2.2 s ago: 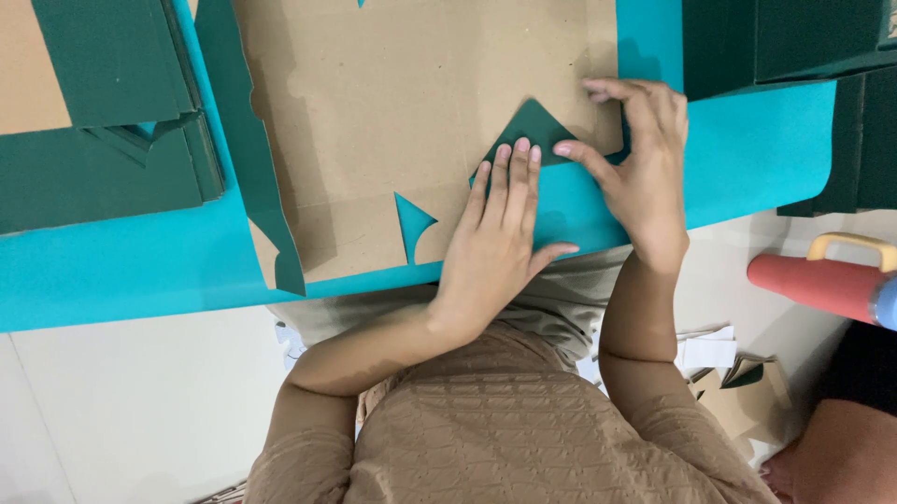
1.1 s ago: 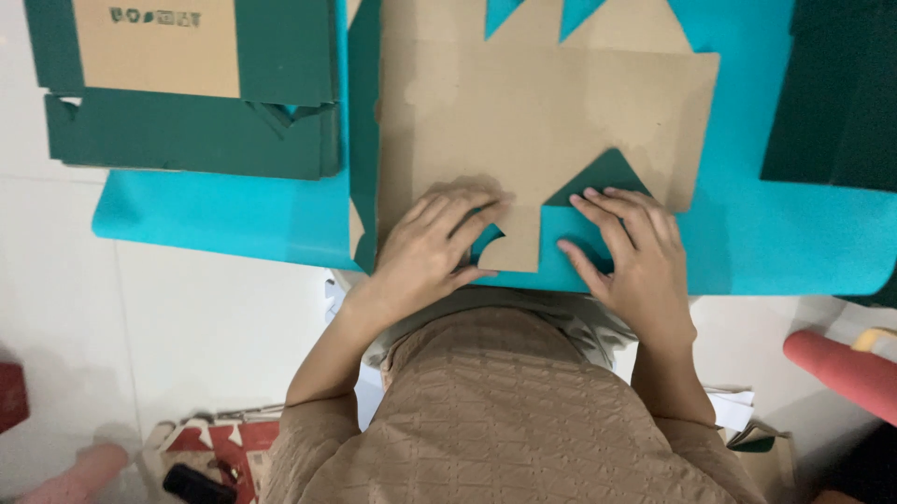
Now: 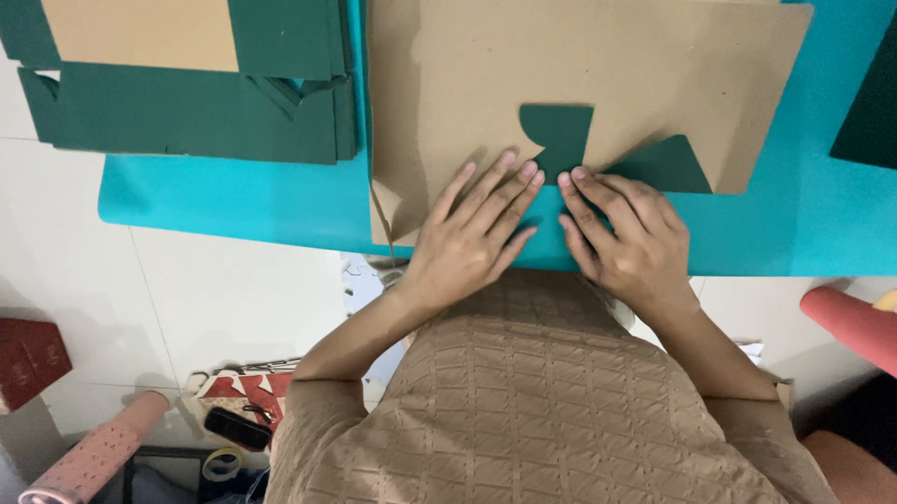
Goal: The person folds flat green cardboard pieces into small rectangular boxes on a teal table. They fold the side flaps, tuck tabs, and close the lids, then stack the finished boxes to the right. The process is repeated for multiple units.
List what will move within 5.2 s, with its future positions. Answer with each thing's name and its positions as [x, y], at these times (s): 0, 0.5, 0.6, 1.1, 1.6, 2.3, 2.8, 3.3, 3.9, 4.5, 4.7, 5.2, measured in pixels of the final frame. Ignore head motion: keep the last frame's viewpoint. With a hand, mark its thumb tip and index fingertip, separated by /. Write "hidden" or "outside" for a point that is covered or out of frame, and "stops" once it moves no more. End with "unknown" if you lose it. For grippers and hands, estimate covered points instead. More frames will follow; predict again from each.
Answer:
green and kraft cardboard box: [561, 91] [547, 100] [547, 102] [548, 103] [552, 92] [558, 88] [557, 85] [540, 85] [541, 87] [530, 91] [516, 87] [522, 91]
left hand: [540, 227]/[545, 178] [441, 272]/[443, 182] [425, 268]/[432, 186] [437, 228]/[423, 186] [438, 158]/[413, 136] [516, 255]/[490, 166] [431, 236]/[379, 150] [310, 222]/[317, 183] [363, 141]/[312, 94] [390, 221]/[380, 231] [579, 262]/[599, 243] [663, 213]/[684, 172]
right hand: [563, 213]/[558, 187] [531, 214]/[523, 184] [521, 220]/[523, 184] [494, 214]/[539, 179] [519, 173]/[547, 184] [518, 207]/[495, 180] [522, 204]/[498, 181] [522, 201]/[497, 180] [524, 204]/[499, 178] [763, 183]/[801, 164] [738, 142]/[851, 101] [744, 192]/[790, 180]

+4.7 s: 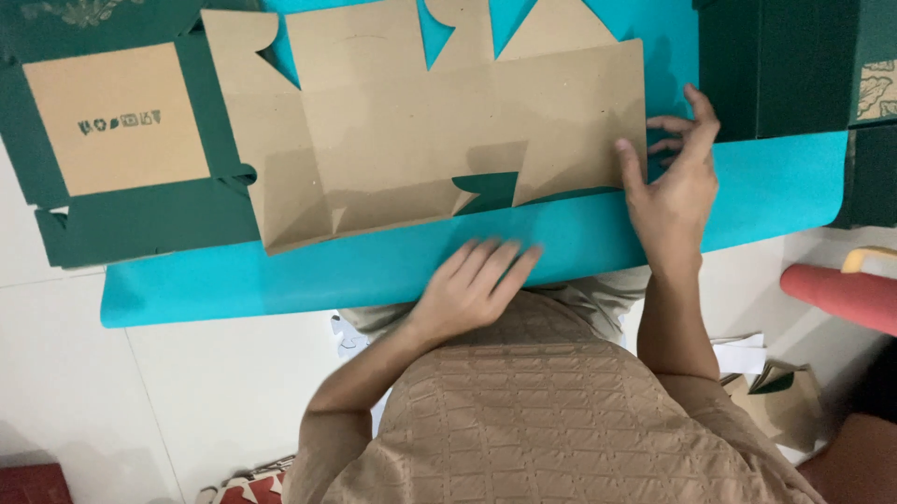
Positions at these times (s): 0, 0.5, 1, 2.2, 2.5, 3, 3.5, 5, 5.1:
green and kraft cardboard box: [437, 140] [439, 140] [458, 115] [412, 78] [428, 84] [430, 95] [429, 103] [438, 92] [435, 92]
left hand: [523, 267]/[535, 246] [581, 210]/[584, 173] [452, 251]/[419, 291] [76, 41]/[33, 1] [394, 160]/[394, 110] [522, 223]/[496, 147] [498, 230]/[482, 168] [583, 226]/[554, 145] [574, 226]/[543, 146]
right hand: [623, 142]/[689, 92] [636, 177]/[658, 157] [633, 162]/[668, 118] [608, 147]/[579, 135] [600, 133]/[629, 85] [616, 120]/[629, 77] [574, 187]/[587, 137] [587, 182]/[562, 149] [587, 180]/[561, 147]

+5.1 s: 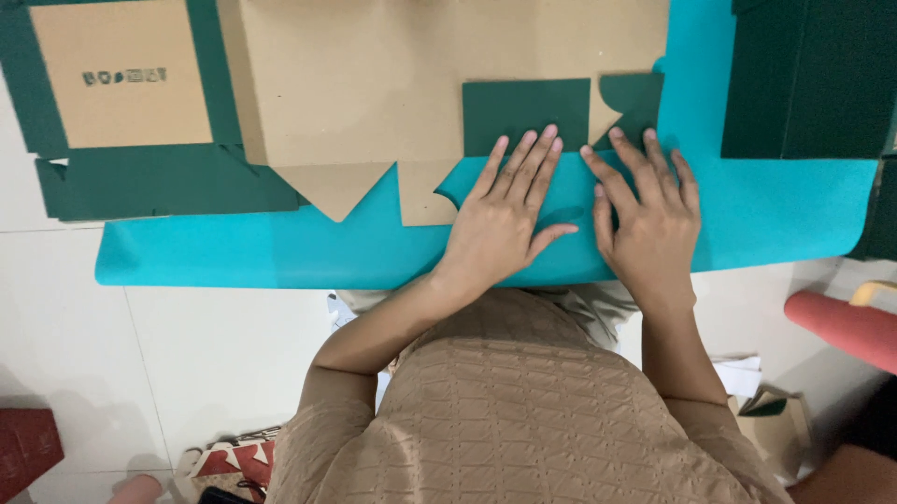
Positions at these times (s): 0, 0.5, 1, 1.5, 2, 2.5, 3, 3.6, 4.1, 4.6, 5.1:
left hand: [583, 231]/[561, 144] [520, 233]/[496, 163] [447, 248]/[413, 196] [507, 223]/[461, 143] [441, 216]/[378, 153] [362, 174]/[323, 190] [352, 108]/[327, 58] [525, 146]/[510, 149] [530, 145]/[511, 144] [539, 165]/[529, 159] [429, 179]/[444, 145]
right hand: [602, 184]/[580, 147] [544, 202]/[540, 159] [544, 194]/[546, 152] [545, 193]/[542, 151] [556, 193]/[548, 154] [629, 149]/[651, 111] [627, 142]/[693, 83] [662, 150]/[669, 147] [660, 169]/[663, 158] [610, 162]/[600, 150] [585, 168]/[585, 147]

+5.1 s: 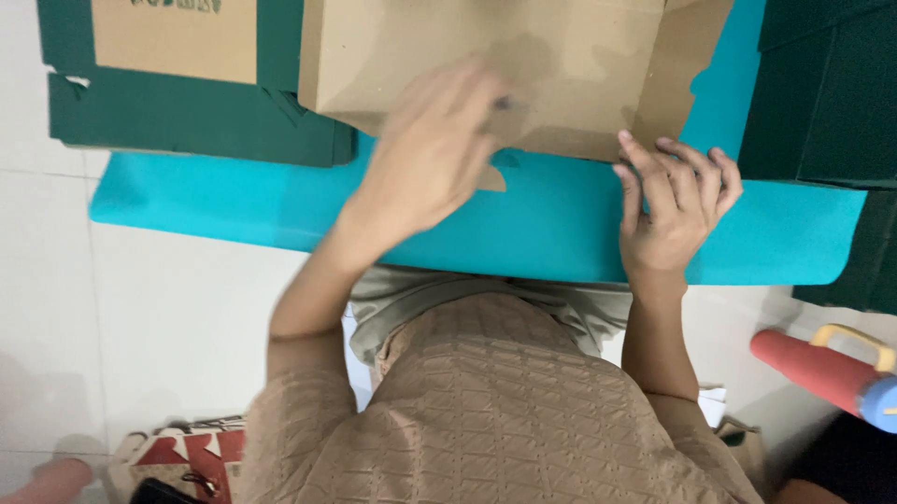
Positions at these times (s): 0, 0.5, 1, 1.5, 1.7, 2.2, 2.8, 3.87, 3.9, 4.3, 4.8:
green and kraft cardboard box: [519, 67] [513, 73] [516, 74] [540, 80] [535, 81] [568, 88] [578, 79] [529, 73] [532, 73] [568, 62] [572, 63]
left hand: [483, 140]/[505, 107] [486, 167]/[481, 168] [510, 171]/[509, 171] [514, 169]/[533, 171] [523, 173]/[541, 172] [544, 180]/[566, 175] [548, 219]/[536, 185] [545, 175]/[539, 160] [537, 167]/[530, 163] [511, 140]/[494, 150] [522, 146]/[504, 153]
right hand: [619, 158]/[624, 138] [605, 158]/[608, 156] [598, 162]/[598, 162] [582, 182]/[586, 183] [583, 183]/[585, 181] [577, 186]/[581, 184] [729, 45]/[747, 11] [608, 118]/[591, 99] [605, 120]/[589, 105] [635, 119]/[625, 123] [662, 144]/[651, 142]

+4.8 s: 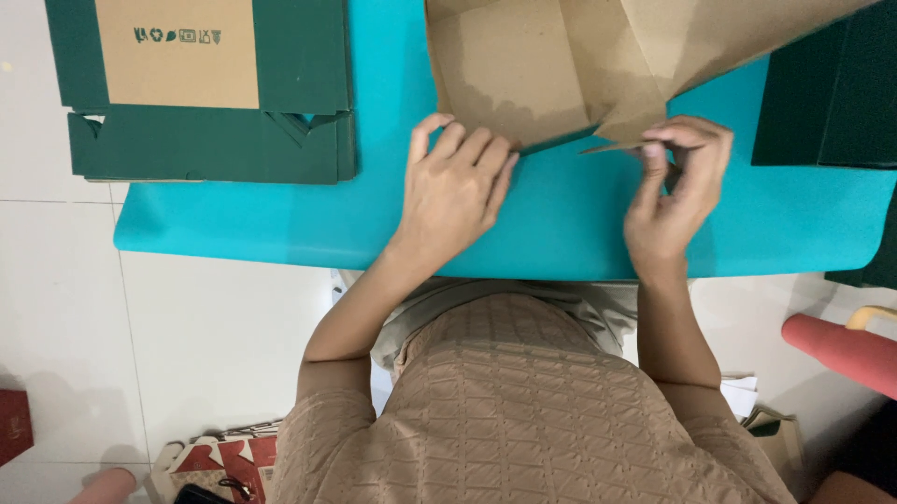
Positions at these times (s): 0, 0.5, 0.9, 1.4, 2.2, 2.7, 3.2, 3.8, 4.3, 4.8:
green and kraft cardboard box: [561, 63] [585, 73] [587, 78] [583, 86] [583, 85] [582, 84] [549, 97] [550, 101] [556, 86] [571, 104]
left hand: [515, 151]/[499, 159] [536, 164]/[525, 166] [546, 179]/[528, 164] [433, 183]/[442, 181] [493, 169]/[486, 175] [512, 180]/[519, 177] [518, 192]/[514, 173] [476, 146]/[452, 78] outside [425, 64]/[457, 34]
right hand: [660, 140]/[650, 138] [599, 150]/[596, 145] [576, 157]/[556, 155] [573, 144]/[584, 157] [563, 174]/[562, 169] [560, 174]/[561, 169] [580, 160]/[591, 160] [626, 121]/[649, 68] outside [699, 145]/[685, 66]

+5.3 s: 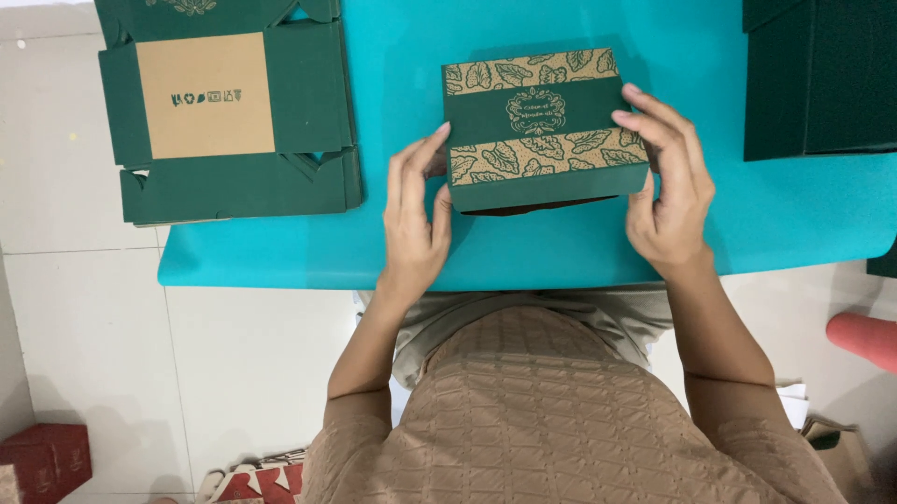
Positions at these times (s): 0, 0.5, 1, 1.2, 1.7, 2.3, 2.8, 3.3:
green and kraft cardboard box: [541, 129] [539, 134] [535, 131] [534, 132] [533, 132] [529, 129] [555, 111] [593, 85]
left hand: [439, 180]/[443, 133] [451, 185]/[444, 142] [479, 206]/[448, 142] [476, 208]/[453, 147] [492, 211]/[487, 167] [501, 150]/[503, 78] [450, 169]/[433, 97] [510, 222]/[478, 134]
right hand: [644, 173]/[620, 116] [625, 191]/[608, 137] [609, 202]/[594, 153] [602, 204]/[584, 162] [576, 203]/[573, 170] [521, 194]/[529, 115] [642, 173]/[682, 97] [631, 210]/[733, 135]

